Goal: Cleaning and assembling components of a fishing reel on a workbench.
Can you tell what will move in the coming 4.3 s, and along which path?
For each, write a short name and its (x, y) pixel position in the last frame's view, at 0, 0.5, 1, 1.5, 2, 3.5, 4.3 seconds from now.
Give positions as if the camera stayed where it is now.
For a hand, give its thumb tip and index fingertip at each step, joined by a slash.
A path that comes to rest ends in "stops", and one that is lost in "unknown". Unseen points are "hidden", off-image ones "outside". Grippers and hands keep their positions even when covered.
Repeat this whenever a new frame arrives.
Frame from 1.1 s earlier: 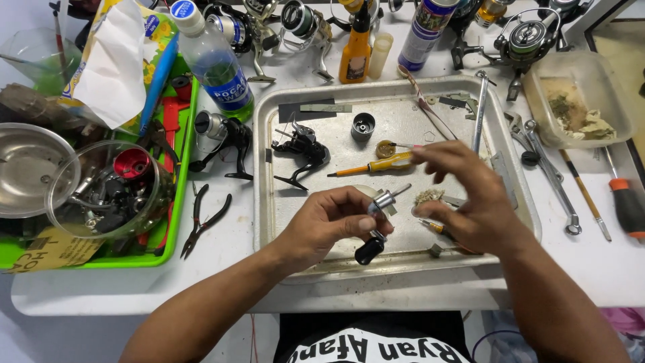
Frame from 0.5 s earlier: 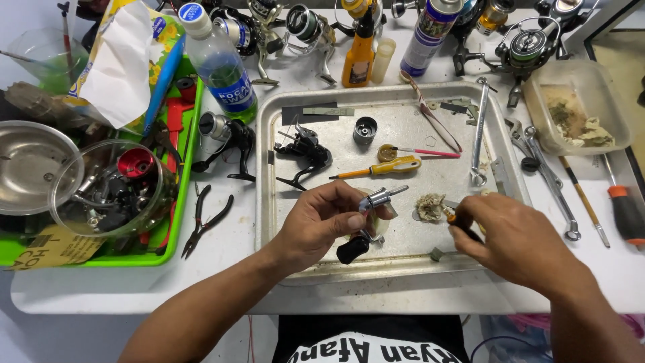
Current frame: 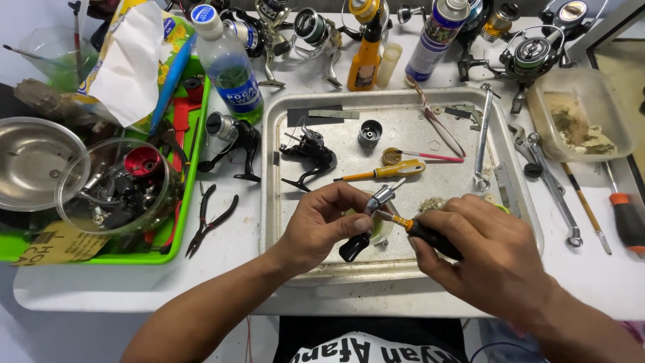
black and orange screwdriver: (423, 233) (430, 232) (423, 217) (420, 213) (439, 204) (472, 188) (417, 197)
crumpled dirty rag: (431, 206) (431, 206) (431, 206) (431, 206) (431, 206) (431, 206) (383, 203)
left hand: (368, 223)/(371, 209) (374, 228)/(372, 222) (371, 220)/(366, 215) (360, 200)/(369, 198) (369, 212)/(376, 208) (376, 210)/(386, 197) (388, 230)/(382, 211)
right hand: (414, 237)/(422, 220) (421, 240)/(419, 225) (413, 219)/(405, 221) (425, 212)/(403, 213) (428, 209)/(421, 195) (452, 189)/(444, 172) (391, 216)/(387, 193)

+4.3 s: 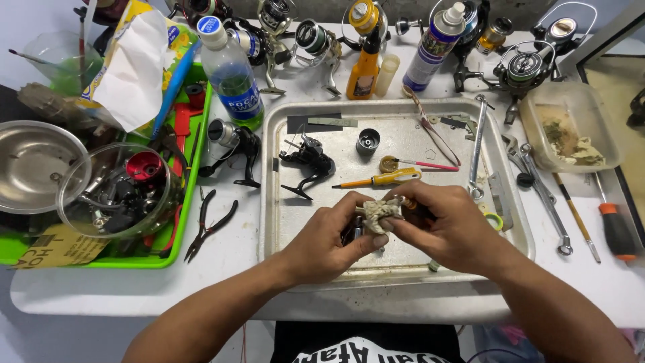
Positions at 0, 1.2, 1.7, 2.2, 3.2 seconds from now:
silver reel handle with black knob: (357, 226) hidden hidden hidden (371, 218)
black and orange screwdriver: (413, 207) hidden (407, 217) (441, 219) (438, 225)
crumpled dirty rag: (381, 213) (370, 220) (369, 212) (371, 202) (407, 210)
left hand: (386, 239)/(380, 220) (367, 217)/(349, 231) (364, 210)/(353, 227) (361, 200)/(357, 221) (373, 228)/(377, 196)
right hand: (388, 224)/(384, 202) (389, 220)/(377, 211) (400, 223)/(393, 212) (427, 224)/(436, 209) (406, 216)/(398, 201)

